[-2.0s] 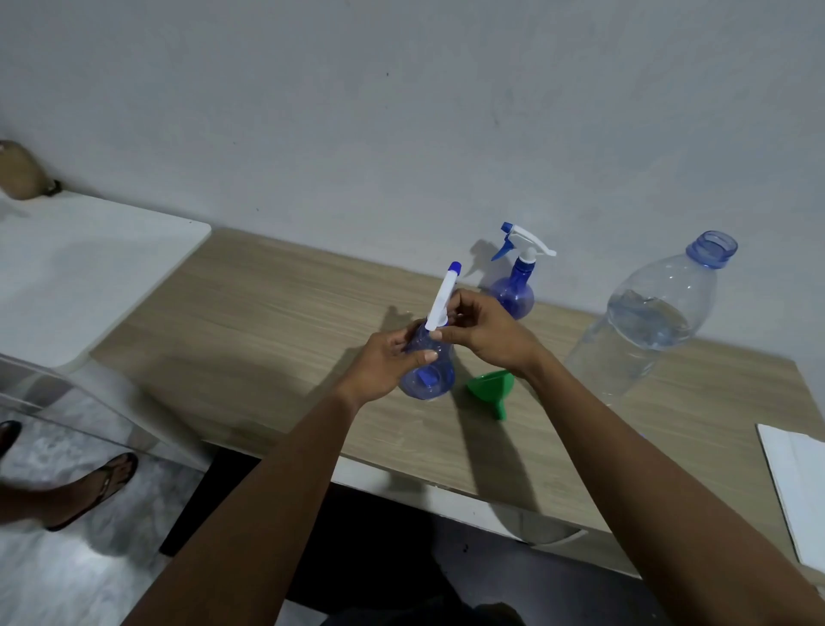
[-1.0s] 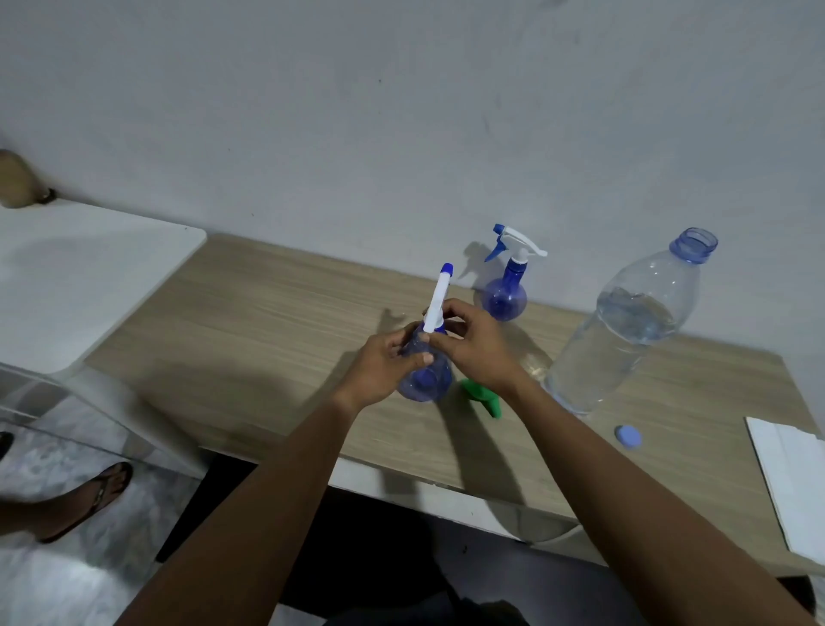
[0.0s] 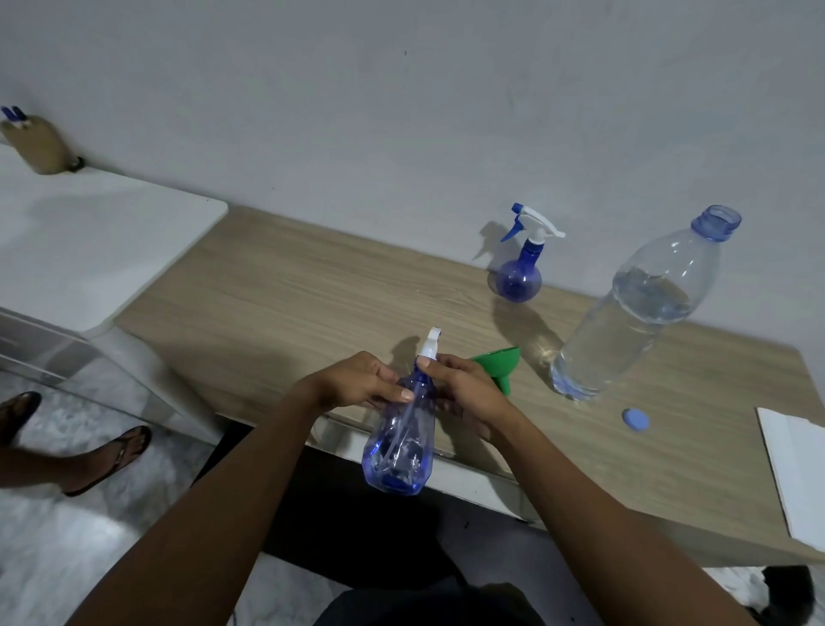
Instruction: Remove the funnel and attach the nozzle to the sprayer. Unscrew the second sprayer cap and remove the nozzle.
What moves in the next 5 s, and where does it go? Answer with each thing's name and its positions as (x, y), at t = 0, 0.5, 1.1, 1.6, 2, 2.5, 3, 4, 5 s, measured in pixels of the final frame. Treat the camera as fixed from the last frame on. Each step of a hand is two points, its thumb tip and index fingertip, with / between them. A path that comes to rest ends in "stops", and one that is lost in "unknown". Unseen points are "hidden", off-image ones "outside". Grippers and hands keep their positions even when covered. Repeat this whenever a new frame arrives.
tall blue spray bottle: (402, 436) (400, 435) (440, 318) (472, 242) stops
round blue spray bottle: (520, 278) (520, 278) (520, 278) (512, 270) (512, 274) (479, 298) (438, 371) (434, 385) (435, 385)
white and blue spray nozzle: (535, 222) (535, 222) (535, 222) (534, 220) (533, 224) (505, 231) (440, 316) (436, 329) (438, 331)
left hand: (408, 400)/(407, 402) (406, 398)/(404, 400) (446, 320)/(451, 290) (487, 248)/(474, 234) (486, 251)/(475, 232) (458, 289)/(453, 275) (433, 369)/(433, 340) (425, 384)/(429, 361) (427, 382)/(432, 360)
right hand: (414, 362)/(414, 365) (415, 362)/(415, 364) (450, 278)/(454, 275) (518, 249)/(531, 247) (524, 246)/(530, 239) (481, 261)/(499, 255) (430, 348)/(443, 332) (421, 366)/(442, 341) (434, 359)/(443, 354)

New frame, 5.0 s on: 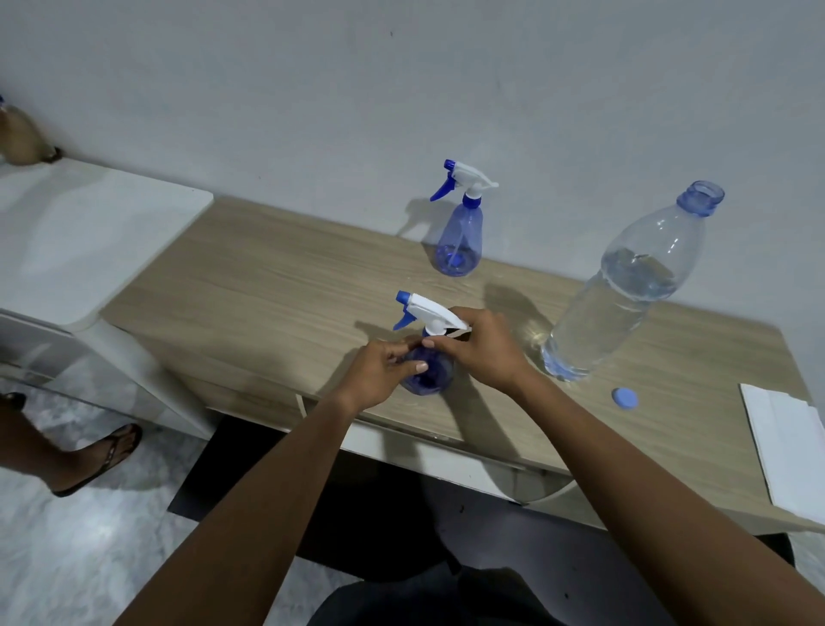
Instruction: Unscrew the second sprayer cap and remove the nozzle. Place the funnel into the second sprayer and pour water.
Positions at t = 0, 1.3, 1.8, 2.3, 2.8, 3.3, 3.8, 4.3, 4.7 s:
round blue spray bottle: (428, 369) (429, 370) (429, 368) (429, 363) (432, 354) (435, 349) stops
white and blue spray nozzle: (431, 314) (433, 309) (436, 309) (459, 229) (473, 252) (462, 296) (457, 303) stops
left hand: (420, 367)/(425, 345) (419, 369)/(426, 351) (421, 367)/(421, 341) (425, 362)/(426, 334) (426, 358)/(431, 346) (429, 355)/(432, 334) (428, 356)/(431, 336) (429, 354)/(429, 330) (433, 353)/(435, 329)
right hand: (427, 342)/(436, 337) (419, 341)/(444, 331) (441, 345)/(433, 338) (454, 275)/(448, 254) (471, 285)/(477, 267) (474, 320)/(473, 310) (466, 314)/(478, 300) (466, 346)/(504, 318) (472, 349)/(506, 319)

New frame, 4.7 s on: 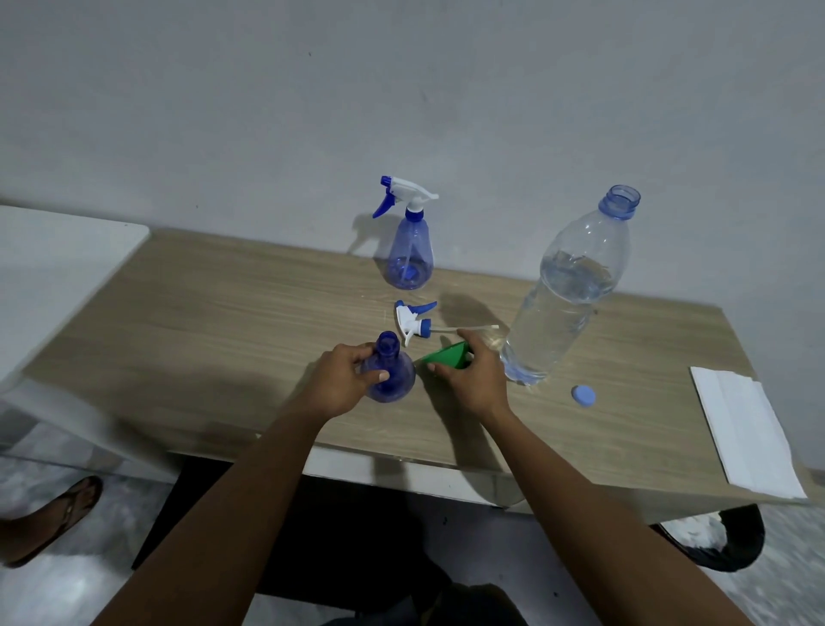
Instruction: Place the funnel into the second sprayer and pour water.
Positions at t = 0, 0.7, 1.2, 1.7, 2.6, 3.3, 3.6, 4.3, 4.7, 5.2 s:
round blue spray bottle: (388, 372) (382, 375) (393, 377) (400, 381) (446, 372) (452, 374) stops
green plastic funnel: (449, 356) (442, 331) (395, 307) (405, 326) (451, 320) stops
large clear plastic water bottle: (569, 287) (569, 287) (569, 287) (569, 287) (562, 293) (559, 295) (572, 302) (597, 361) (593, 365) (602, 379)
left hand: (384, 375)/(385, 350) (376, 381)/(379, 356) (389, 379)/(390, 368) (398, 376)/(402, 356) (443, 376)/(438, 348) (445, 377)/(441, 346) (445, 377)/(440, 348) (445, 377)/(436, 349) (446, 377)/(438, 346) (449, 371)/(432, 352)
right hand: (425, 366)/(457, 331) (428, 348)/(452, 317) (395, 341)/(405, 296) (407, 371)/(427, 308) (527, 295)/(606, 252) (534, 292)/(600, 254) (552, 302)/(608, 253) (572, 357)/(589, 283) (567, 364)/(566, 296) (570, 378)/(551, 310)

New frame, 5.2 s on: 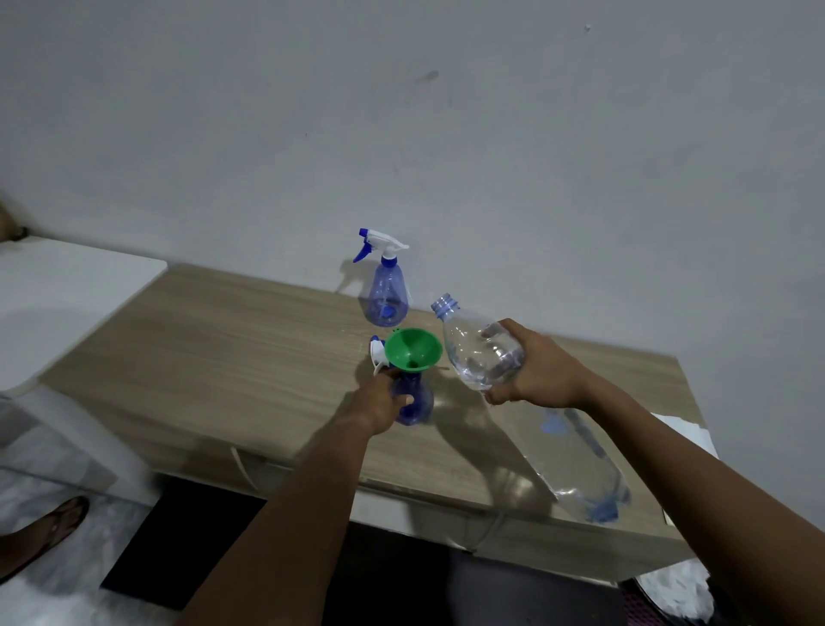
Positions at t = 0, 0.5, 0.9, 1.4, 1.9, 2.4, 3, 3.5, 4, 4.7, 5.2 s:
large clear plastic water bottle: (530, 405) (542, 425) (546, 429) (551, 431) (554, 433) (556, 433) (558, 432) (559, 432) (550, 427) (531, 319) (537, 330)
right hand: (494, 399)/(483, 341) (493, 418)/(480, 359) (498, 419)/(484, 373) (503, 422)/(485, 378) (505, 423)/(490, 383) (506, 423)/(491, 382) (506, 422)/(490, 380) (508, 423)/(492, 380) (503, 419)/(484, 371) (507, 315)/(557, 276) (513, 338)/(552, 309)

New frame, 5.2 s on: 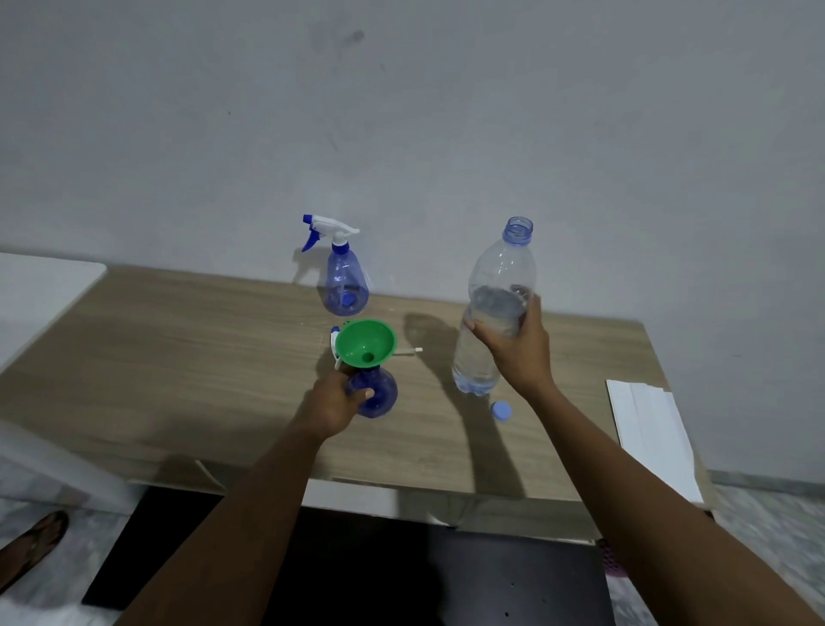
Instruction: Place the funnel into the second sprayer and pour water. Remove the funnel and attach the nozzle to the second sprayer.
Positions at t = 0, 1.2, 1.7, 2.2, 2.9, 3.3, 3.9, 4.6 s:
round blue spray bottle: (375, 391) (388, 440) (387, 436) (345, 400) (334, 390) (332, 390) stops
white and blue spray nozzle: (335, 342) (335, 342) (335, 342) (335, 342) (335, 342) (340, 341) (353, 348) (335, 251)
green plastic funnel: (365, 343) (383, 392) (381, 379) (386, 360) (351, 371) (293, 375) stops
left hand: (370, 394)/(366, 376) (383, 440)/(386, 419) (383, 438)/(384, 430) (341, 404)/(345, 384) (330, 392)/(335, 371) (325, 396)/(330, 380) stops
right hand: (468, 323)/(508, 288) (391, 431)/(390, 376) (389, 412)/(390, 364) (395, 392)/(411, 348) (391, 407)/(414, 355) (348, 343)/(357, 328) (353, 367)/(361, 352) (324, 285)/(328, 265)

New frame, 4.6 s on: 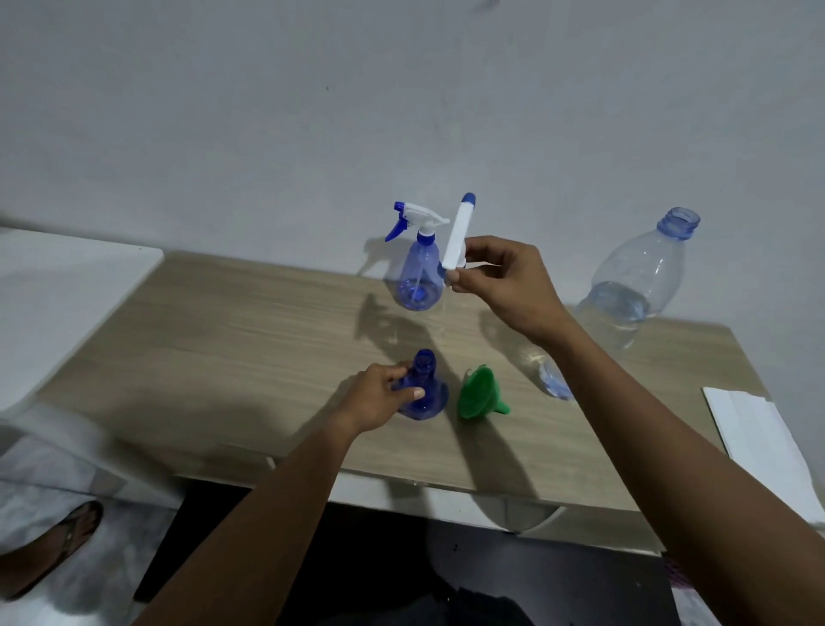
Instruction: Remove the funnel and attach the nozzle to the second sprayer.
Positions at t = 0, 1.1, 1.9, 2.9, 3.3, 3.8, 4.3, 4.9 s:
white and blue spray nozzle: (458, 240) (430, 339) stops
left hand: (418, 394)/(421, 373) (418, 394)/(423, 371) (421, 393)/(422, 373) (416, 395)/(415, 394) (422, 391)/(423, 375) stops
right hand: (450, 277)/(451, 256) (432, 366)/(425, 346) (426, 366)/(428, 349) (409, 364)/(435, 354) (436, 370)/(425, 348) (411, 376)/(432, 355) (433, 369)/(420, 346) (431, 378)/(433, 355)

